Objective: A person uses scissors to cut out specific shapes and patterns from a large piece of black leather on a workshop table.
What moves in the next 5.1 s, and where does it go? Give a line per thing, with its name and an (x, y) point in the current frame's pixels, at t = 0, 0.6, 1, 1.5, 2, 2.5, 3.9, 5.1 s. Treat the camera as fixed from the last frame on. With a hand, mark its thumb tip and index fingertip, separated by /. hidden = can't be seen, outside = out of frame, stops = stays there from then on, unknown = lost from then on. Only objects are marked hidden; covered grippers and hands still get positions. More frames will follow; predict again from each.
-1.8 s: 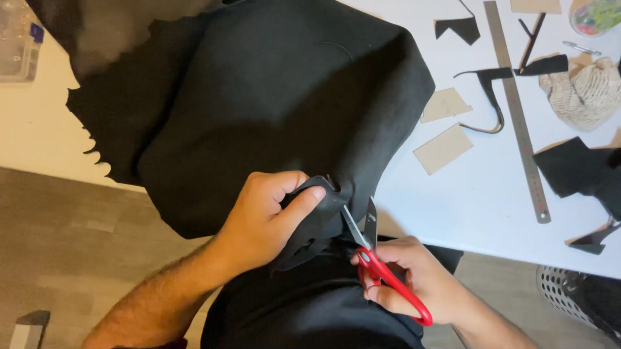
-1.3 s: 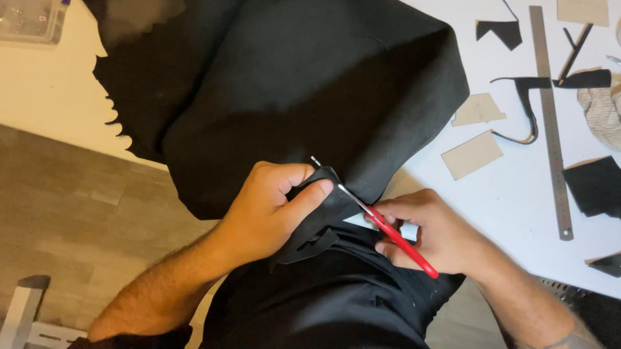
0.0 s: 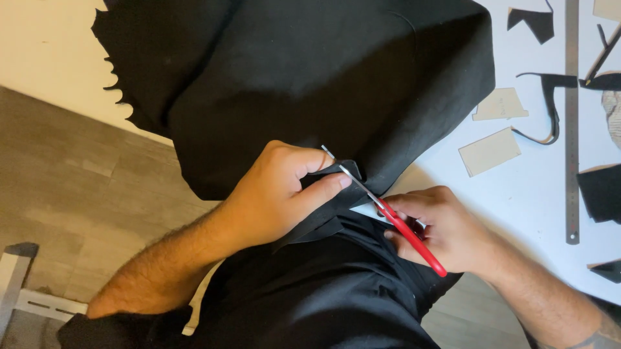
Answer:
red-handled scissors: (386, 210) (380, 207) (373, 204) (376, 202) (455, 194) (559, 177) (419, 231) (411, 231)
large black leather hide: (315, 82) (321, 78) (324, 75) (338, 64) (378, 74) stops
small notched black leather piece: (325, 202) (332, 207) (338, 210) (339, 215) (397, 219) (445, 195) (426, 90) (429, 138)
left hand: (346, 177)/(313, 195) (354, 188)/(336, 205) (356, 196)/(320, 208) (356, 195)/(324, 205) (378, 224)/(458, 144) (376, 240)/(372, 205) (408, 109)/(413, 42) (422, 176)/(438, 101)
right hand: (382, 233)/(376, 217) (375, 235)/(372, 216) (361, 235)/(362, 213) (365, 225)/(364, 206) (401, 236)/(398, 201) (496, 199)/(503, 157) (395, 255)/(389, 227) (390, 248)/(390, 227)

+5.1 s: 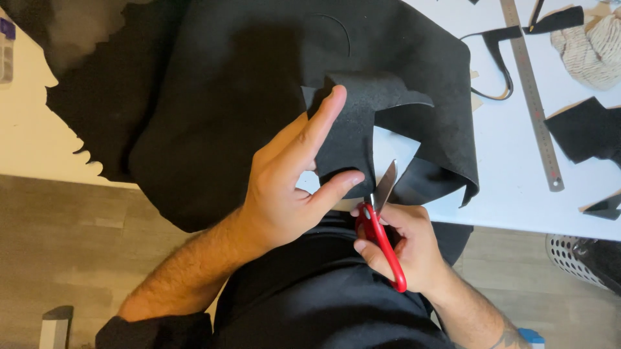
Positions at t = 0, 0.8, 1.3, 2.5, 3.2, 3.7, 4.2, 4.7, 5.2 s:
red-handled scissors: (374, 219) (373, 224) (370, 224) (371, 226) (368, 232) (371, 229) (371, 230) (375, 234) (379, 232)
small notched black leather piece: (347, 131) (345, 133) (345, 138) (342, 154) (342, 148) (345, 149) (345, 151) (345, 162) (351, 175)
left hand: (358, 166)/(337, 97) (356, 168)/(331, 100) (354, 178)/(329, 105) (351, 187)/(322, 116) (346, 170)/(328, 106) (349, 175)/(335, 118) (349, 177)/(330, 116) (356, 195)/(333, 124) (358, 200)/(343, 134)
right hand: (356, 240)/(354, 220) (358, 237)/(357, 232) (357, 246)/(350, 227) (355, 238)/(352, 232) (348, 247)/(352, 244) (354, 243)/(373, 247) (355, 237)/(378, 249) (354, 251)/(374, 254) (357, 247)/(379, 247)

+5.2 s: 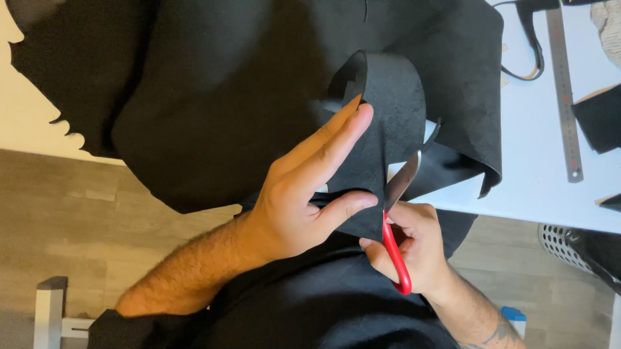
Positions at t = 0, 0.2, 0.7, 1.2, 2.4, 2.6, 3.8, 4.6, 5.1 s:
red-handled scissors: (390, 223) (389, 221) (386, 220) (381, 214) (382, 227) (379, 225) stops
small notched black leather piece: (369, 163) (368, 163) (372, 165) (366, 164) (362, 194) (360, 193) (355, 195) (352, 205) (355, 208)
left hand: (374, 190)/(364, 116) (374, 189)/(363, 115) (371, 191)/(365, 118) (360, 150)/(347, 168) (370, 172)/(333, 182) (366, 171)/(341, 183) (359, 170)/(319, 183) (362, 178)/(329, 192) (361, 179)/(324, 196)
right hand: (366, 239)/(390, 240) (370, 239)/(396, 240) (371, 235)/(383, 246) (362, 236)/(356, 222) (371, 255)/(360, 236) (369, 252)/(359, 234) (363, 258)/(352, 238) (363, 240)/(360, 231) (361, 253)/(371, 255)

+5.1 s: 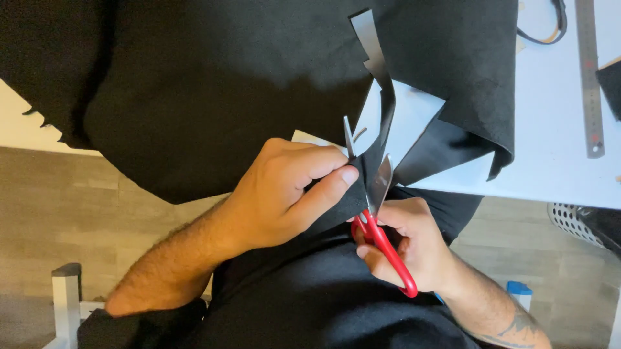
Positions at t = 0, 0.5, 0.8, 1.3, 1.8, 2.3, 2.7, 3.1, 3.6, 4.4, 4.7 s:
red-handled scissors: (372, 219) (373, 214) (372, 215) (371, 215) (374, 219) (383, 213) (382, 220) (381, 217) (379, 206) (381, 196) (384, 193)
small notched black leather piece: (346, 202) (348, 206) (348, 207) (350, 208) (350, 219) (368, 230) (365, 227) (367, 229) (371, 233) (373, 231) (372, 228)
long black leather offcut strip: (386, 87) (387, 90) (387, 89) (387, 89) (388, 90) (387, 97) (387, 100) (388, 100) (386, 103) (354, 99) (350, 95)
left hand: (352, 170)/(312, 189) (350, 175)/(318, 195) (351, 177)/(315, 197) (346, 172)/(315, 193) (349, 180)/(318, 197) (354, 183)/(329, 207) (350, 184)/(322, 204) (352, 185)/(322, 206) (355, 189)/(333, 211) (359, 192)/(354, 197) (356, 184)/(354, 197)
right hand: (357, 246)/(368, 247) (356, 234)/(373, 240) (359, 231)/(385, 239) (355, 232)/(379, 241) (361, 236)/(375, 242) (364, 243)/(388, 246) (374, 249)/(390, 243) (378, 247)/(395, 242) (347, 243)/(382, 249) (358, 236)/(383, 246) (364, 239)/(383, 243)

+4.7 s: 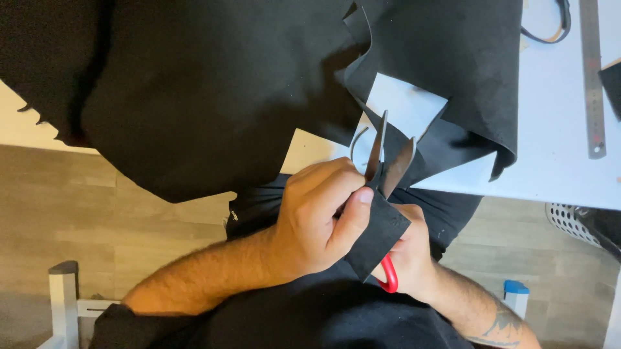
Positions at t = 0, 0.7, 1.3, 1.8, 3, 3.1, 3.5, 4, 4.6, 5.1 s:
red-handled scissors: (388, 194) (373, 218) (372, 220) (374, 219) (451, 167) (447, 169) (482, 167) (422, 189) (443, 176) (447, 175)
small notched black leather piece: (378, 231) (342, 238) (338, 241) (337, 239) (336, 198) (347, 208) (368, 174) (371, 159) (371, 183) (370, 148)
long black leather offcut strip: (357, 95) (345, 103) (374, 112) (375, 113) (405, 94) stops
left hand: (363, 186)/(360, 199) (353, 189)/(322, 207) (350, 198)/(320, 210) (349, 196)/(324, 210) (366, 197)/(355, 160) (371, 215)/(359, 178) (353, 191)/(361, 140) (377, 175)/(376, 131) (373, 187)/(383, 107) (369, 168)/(365, 185)
right hand: (367, 241)/(387, 245) (364, 248)/(377, 252) (363, 248)/(358, 233) (365, 242)/(362, 228) (407, 197)/(407, 157) (399, 205)/(403, 152) (420, 192)/(437, 155) (373, 208)/(379, 198) (393, 204)/(403, 168) (384, 190)/(401, 179)

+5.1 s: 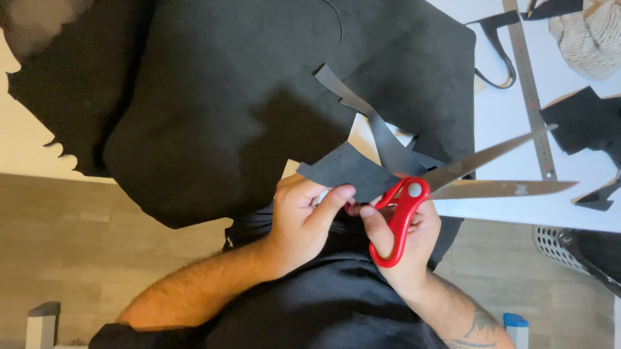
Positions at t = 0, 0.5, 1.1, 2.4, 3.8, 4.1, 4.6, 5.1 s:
red-handled scissors: (415, 194) (361, 228) (357, 225) (356, 225) (369, 224) stops
small notched black leather piece: (349, 173) (345, 144) (343, 152) (339, 153) (368, 148) (367, 151) (353, 157) (330, 183)
left hand: (348, 188)/(347, 203) (338, 168)/(313, 193) (341, 174)/(306, 194) (337, 178)/(309, 199) (358, 179)/(329, 194) (357, 180)/(326, 199) (349, 189)/(328, 208) (339, 192)/(314, 207)
right hand: (364, 209)/(378, 199) (346, 256)/(347, 251) (346, 247)/(338, 231) (346, 243)/(340, 232) (355, 246)/(350, 228) (355, 247)/(350, 226) (355, 243)/(355, 233) (352, 242)/(348, 230)

